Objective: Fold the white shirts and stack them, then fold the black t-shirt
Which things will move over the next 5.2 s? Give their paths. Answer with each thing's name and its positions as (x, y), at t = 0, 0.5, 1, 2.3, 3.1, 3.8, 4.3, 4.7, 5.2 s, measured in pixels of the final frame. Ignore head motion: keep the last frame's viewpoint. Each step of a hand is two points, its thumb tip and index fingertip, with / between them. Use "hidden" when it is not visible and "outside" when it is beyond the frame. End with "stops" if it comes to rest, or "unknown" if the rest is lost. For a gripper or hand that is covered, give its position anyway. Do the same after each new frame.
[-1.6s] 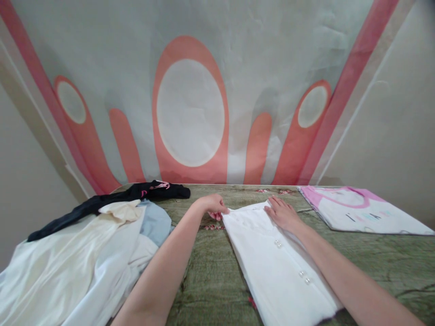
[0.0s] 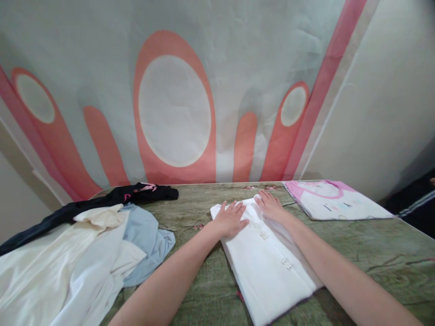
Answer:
folded white buttoned shirt: (262, 244) (256, 235) (255, 234) (253, 224) (244, 211) stops
left hand: (249, 221)/(247, 207) (242, 214)/(242, 200) (264, 237)/(262, 217) (261, 234)/(259, 216) (248, 263)/(249, 237) (253, 274)/(251, 242) (253, 278)/(249, 243) (248, 268)/(247, 237) (234, 247)/(230, 224)
right hand: (257, 198)/(260, 192) (261, 225)/(259, 212) (263, 225)/(260, 211) (268, 221)/(261, 211) (261, 255)/(252, 225) (261, 286)/(249, 242) (264, 268)/(252, 235) (263, 262)/(253, 233) (262, 250)/(257, 224)

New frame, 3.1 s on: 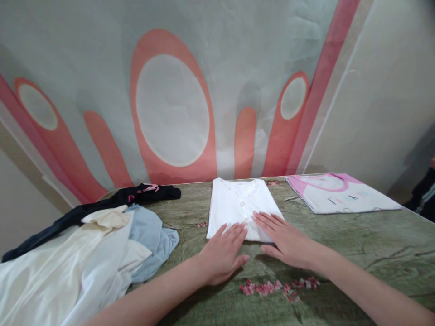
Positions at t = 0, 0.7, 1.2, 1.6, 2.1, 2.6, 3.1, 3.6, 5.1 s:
left hand: (250, 258)/(250, 232) (254, 268)/(252, 237) (254, 273)/(251, 238) (250, 263)/(248, 233) (235, 243)/(231, 220) (224, 226)/(218, 213) (216, 218)/(217, 211) (234, 237)/(237, 225) (246, 258)/(253, 243)
right hand: (263, 250)/(253, 221) (263, 280)/(250, 238) (265, 262)/(253, 230) (264, 257)/(255, 228) (264, 245)/(258, 220) (268, 228)/(266, 210) (277, 210)/(272, 204) (282, 213)/(270, 213) (286, 208)/(283, 204)

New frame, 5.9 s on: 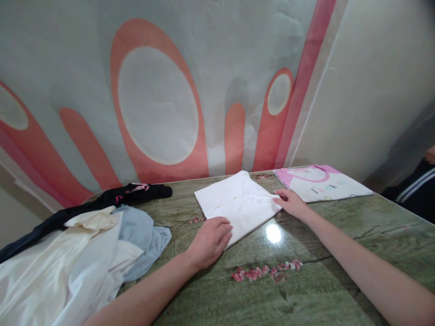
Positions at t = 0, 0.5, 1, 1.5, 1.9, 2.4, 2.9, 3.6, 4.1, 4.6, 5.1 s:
folded white buttoned shirt: (237, 202) (237, 202) (237, 202) (237, 202) (236, 201) (234, 203) (235, 206) (240, 217) (242, 212) (243, 214) (248, 217)
left hand: (230, 236)/(235, 231) (233, 246)/(228, 241) (225, 243)/(227, 242) (234, 249)/(231, 244) (240, 259)/(247, 235) (225, 231)/(227, 213) (228, 236)/(225, 217) (223, 233)/(222, 214) (233, 246)/(226, 224) (228, 241)/(220, 218) (219, 234)/(223, 223)
right hand: (275, 199)/(274, 194) (276, 197)/(273, 191) (275, 197)/(272, 190) (276, 197)/(273, 192) (262, 210)/(256, 199) (259, 215)/(258, 199) (263, 209)/(263, 196) (253, 223)/(256, 208) (263, 209)/(261, 199) (256, 216)/(254, 203) (265, 211)/(262, 199)

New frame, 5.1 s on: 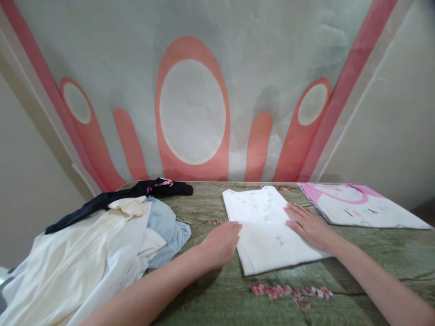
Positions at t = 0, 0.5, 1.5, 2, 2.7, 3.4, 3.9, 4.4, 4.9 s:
left hand: (239, 239)/(243, 228) (227, 221)/(234, 216) (226, 218)/(224, 213) (236, 219)/(228, 213) (236, 223)/(227, 212) (238, 229)/(232, 218) (235, 229)/(232, 216) (233, 228)/(230, 216) (228, 218)/(224, 209)
right hand: (288, 224)/(284, 211) (289, 220)/(286, 214) (238, 225)/(240, 228) (238, 223)/(238, 227) (247, 213)/(246, 213) (247, 213)/(245, 214) (248, 211)/(245, 210) (247, 214)/(245, 214) (237, 224)/(236, 227)

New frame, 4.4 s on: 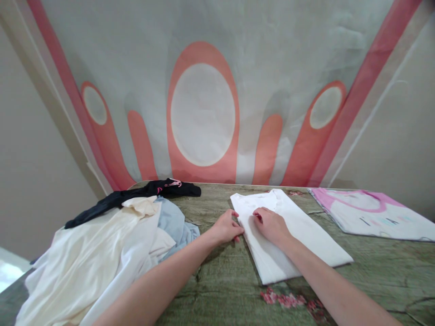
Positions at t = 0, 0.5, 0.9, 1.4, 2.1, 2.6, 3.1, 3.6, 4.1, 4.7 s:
left hand: (243, 231)/(240, 219) (237, 220)/(233, 211) (234, 218)/(236, 211) (235, 219)/(238, 211) (234, 215)/(235, 206) (236, 203)/(230, 190) (236, 195)/(234, 194) (238, 193)/(237, 190) stops
right hand: (257, 217)/(255, 217) (248, 227)/(247, 230) (250, 222)/(243, 223) (251, 224)/(242, 222) (290, 204)/(287, 201) (305, 225)/(305, 220) (294, 201)/(298, 207) (292, 199)/(294, 201) stops

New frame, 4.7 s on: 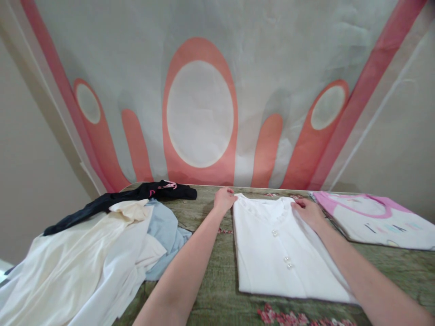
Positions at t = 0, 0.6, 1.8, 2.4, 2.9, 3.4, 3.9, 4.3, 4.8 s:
folded white buttoned shirt: (280, 242) (280, 240) (279, 239) (280, 237) (272, 220) stops
left hand: (237, 198)/(234, 194) (235, 200)/(232, 195) (258, 212)/(250, 198) (309, 285)/(297, 246) (241, 216)/(242, 198) (280, 272)/(281, 250) (266, 274)/(272, 258) (256, 274)/(260, 266) (254, 266)/(253, 269)
right hand: (294, 204)/(295, 204) (296, 204)/(296, 204) (284, 224)/(282, 208) (296, 242)/(291, 221) (303, 245)/(290, 238) (306, 253)/(291, 244) (303, 252)/(290, 247) (300, 255)/(288, 251) (315, 237)/(304, 230)

